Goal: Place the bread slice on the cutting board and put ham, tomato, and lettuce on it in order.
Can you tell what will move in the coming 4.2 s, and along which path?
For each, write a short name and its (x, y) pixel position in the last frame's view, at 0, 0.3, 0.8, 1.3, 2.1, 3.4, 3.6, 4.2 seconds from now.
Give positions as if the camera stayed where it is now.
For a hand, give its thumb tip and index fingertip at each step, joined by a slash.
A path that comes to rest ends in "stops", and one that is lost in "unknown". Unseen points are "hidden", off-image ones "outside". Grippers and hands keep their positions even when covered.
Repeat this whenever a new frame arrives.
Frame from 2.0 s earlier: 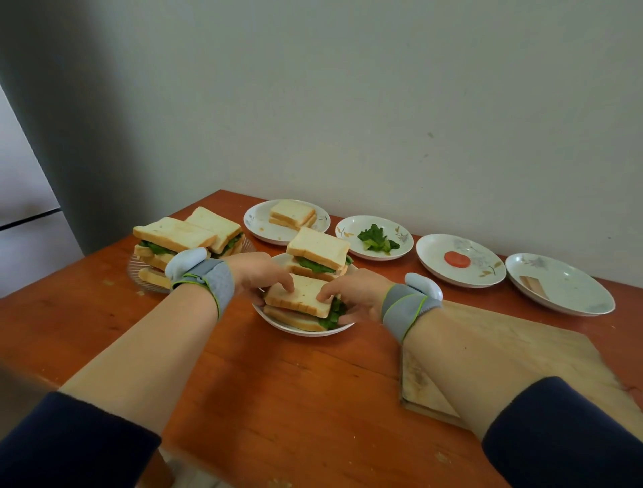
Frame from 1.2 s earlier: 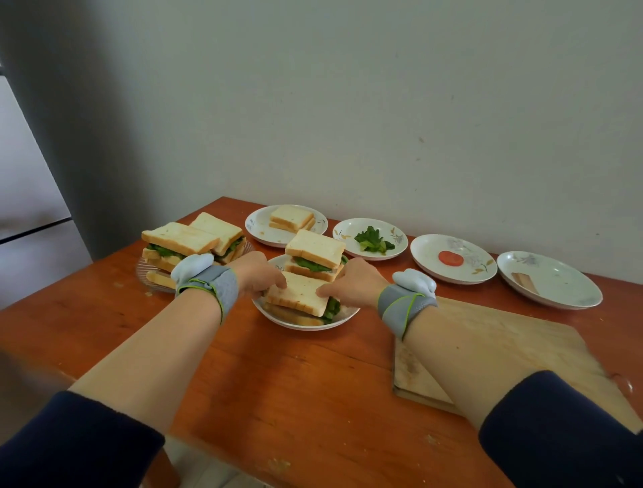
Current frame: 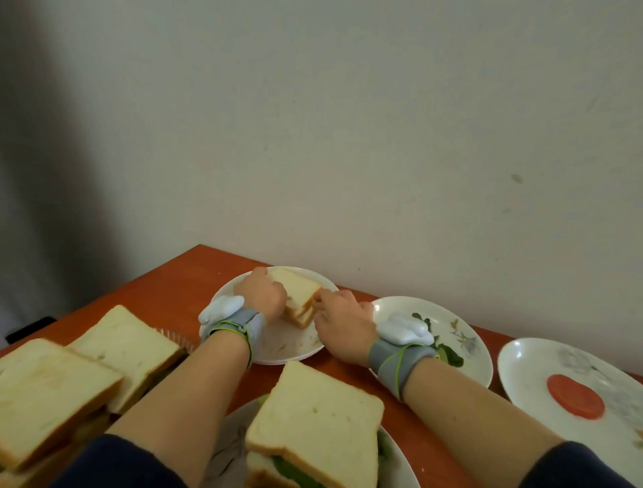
white bread slice: (295, 286) (302, 285) (455, 375) outside outside outside stops
left hand: (269, 283)/(262, 271) (275, 273)/(267, 260) (437, 371)/(381, 313) outside outside outside outside outside
right hand: (321, 310)/(311, 298) (330, 306)/(318, 287) (520, 390)/(529, 391) outside outside outside outside outside

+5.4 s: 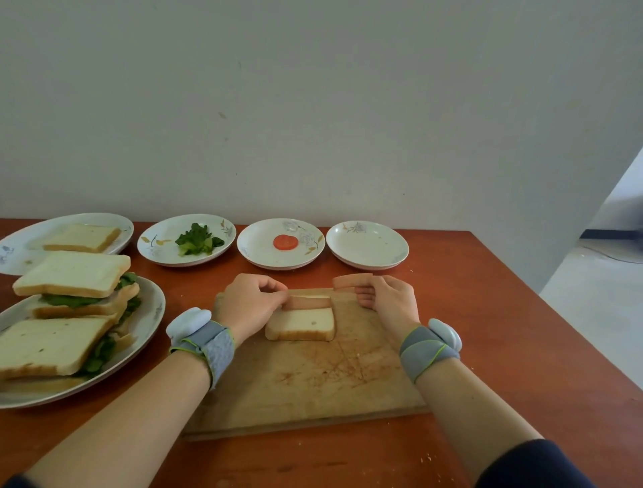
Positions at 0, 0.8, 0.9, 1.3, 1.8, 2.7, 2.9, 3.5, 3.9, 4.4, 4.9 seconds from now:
pink ham strip: (305, 302) (278, 301) (289, 301) (300, 304) (289, 300) stops
pink ham strip: (353, 281) (299, 297) (299, 307) (302, 317) stops
red tomato slice: (285, 242) (285, 242) (285, 242) (285, 242) (285, 242) (280, 242) (280, 243) (297, 268) (306, 303) (307, 306) (305, 309)
left hand: (288, 289)/(291, 295) (259, 295)/(274, 291) (261, 294)/(274, 291) (277, 297)/(279, 298) (279, 291)/(279, 289) (273, 281)/(274, 299) (272, 279)/(273, 302) (276, 284)/(280, 293) (273, 286)/(277, 298) (273, 288)/(279, 299) (192, 224)/(205, 225)
right hand: (375, 282)/(358, 282) (318, 295)/(305, 305) (321, 303)/(312, 310) (330, 314)/(324, 324) (307, 269)/(311, 277) (275, 242)/(285, 238) (274, 253)/(278, 239) (293, 263)/(290, 256) (302, 296)/(300, 289) (297, 295)/(296, 289) (236, 242)/(235, 242)

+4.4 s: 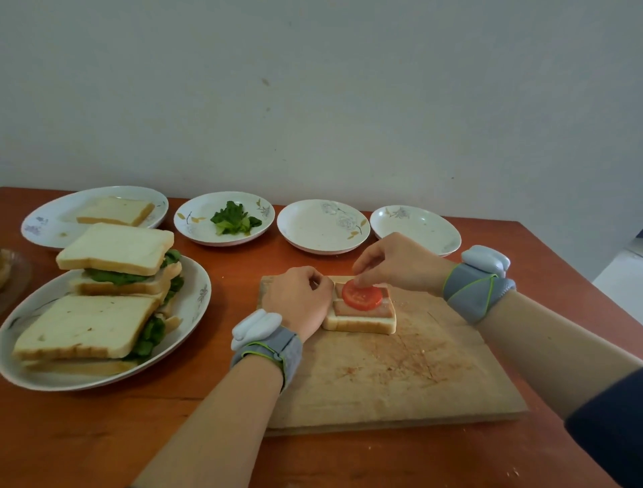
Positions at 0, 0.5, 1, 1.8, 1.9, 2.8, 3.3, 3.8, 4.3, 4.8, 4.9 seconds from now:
green lettuce leaves: (234, 218) (234, 218) (229, 211) (258, 193) (272, 186) (354, 281) (352, 289) (353, 290) (358, 304) stops
left hand: (324, 273)/(329, 286) (235, 200)/(247, 202) (211, 219)/(212, 219) (249, 192)/(250, 194) (259, 181)/(263, 185) (335, 285)/(345, 266) (341, 291)/(349, 275) (350, 292)/(353, 295) (294, 257)/(304, 250) (102, 183)/(114, 180) (89, 192)/(97, 185)
right hand: (352, 282)/(350, 275) (281, 222)/(278, 221) (232, 227)/(236, 224) (268, 179)/(262, 184) (286, 172)/(279, 177) (381, 278)/(366, 272) (393, 287)/(377, 283) (375, 295)/(367, 280) (328, 263)/(325, 241) (174, 199)/(183, 187) (162, 204)/(167, 193)

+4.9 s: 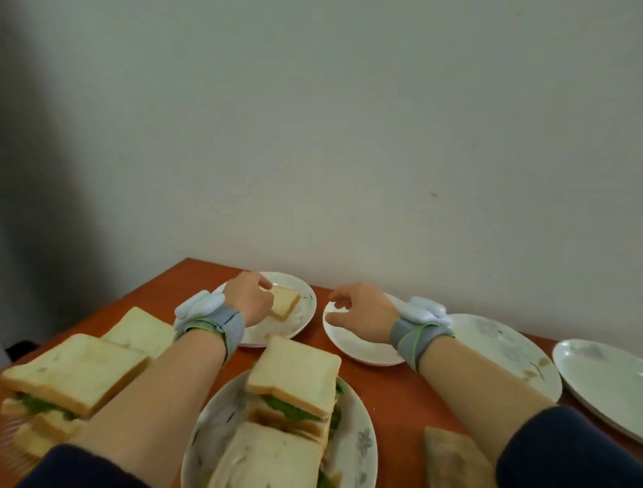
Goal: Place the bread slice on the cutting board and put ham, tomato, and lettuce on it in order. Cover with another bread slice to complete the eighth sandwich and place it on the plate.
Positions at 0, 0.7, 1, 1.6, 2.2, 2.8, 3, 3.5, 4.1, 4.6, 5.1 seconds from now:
white bread slice: outside outside outside outside outside outside outside outside outside outside (323, 447)
white bread slice: (282, 301) (277, 298) (276, 293) (394, 285) outside outside outside outside outside outside (343, 466)
pink ham strip: outside outside outside outside outside outside outside outside outside outside (316, 482)
green lettuce leaves: outside outside outside outside outside outside outside outside outside outside (344, 430)
left hand: (266, 293)/(270, 283) (261, 285)/(249, 282) (274, 276)/(267, 278) (385, 262)/(381, 269) (570, 466)/(557, 458) outside/(550, 478) outside/(551, 484) outside/(544, 482) (553, 468)/(547, 483) (492, 457)/(503, 470) (281, 394)/(288, 429)
right hand: (325, 314)/(327, 298) (279, 316)/(290, 292) (283, 322)/(292, 284) (391, 326)/(401, 263) outside/(601, 442) outside/(602, 457) outside/(604, 457) outside/(619, 452) outside (637, 471)/outside (423, 404)/(393, 466)

